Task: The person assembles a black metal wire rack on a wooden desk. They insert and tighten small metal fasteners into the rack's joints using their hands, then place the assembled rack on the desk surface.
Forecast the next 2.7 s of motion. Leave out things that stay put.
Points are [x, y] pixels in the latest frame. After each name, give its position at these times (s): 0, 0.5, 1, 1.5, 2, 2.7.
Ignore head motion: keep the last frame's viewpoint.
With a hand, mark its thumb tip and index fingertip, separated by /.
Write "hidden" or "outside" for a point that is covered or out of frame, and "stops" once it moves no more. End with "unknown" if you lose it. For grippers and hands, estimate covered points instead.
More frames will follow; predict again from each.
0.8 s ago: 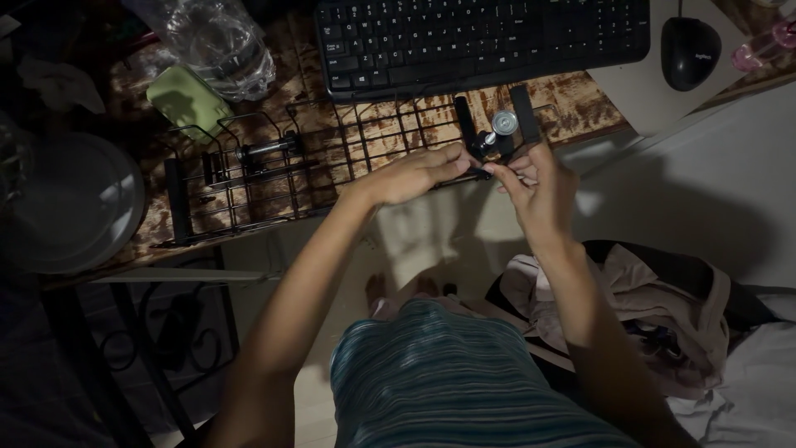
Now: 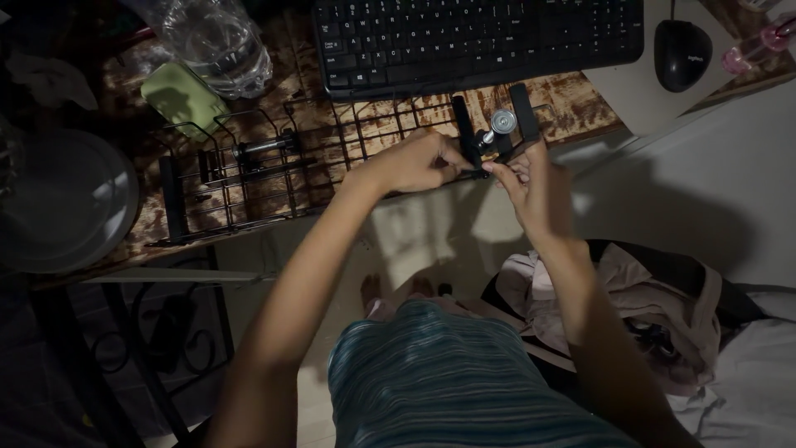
left hand: [450, 171]/[470, 168] [436, 181]/[462, 176] [443, 168]/[460, 167] [445, 174]/[458, 167] [480, 146]/[486, 125] [484, 180]/[478, 139]
right hand: [488, 166]/[513, 140] [490, 167]/[519, 139] [490, 166]/[522, 155] [489, 168]/[525, 143] [486, 168]/[510, 168] [488, 162]/[495, 150]

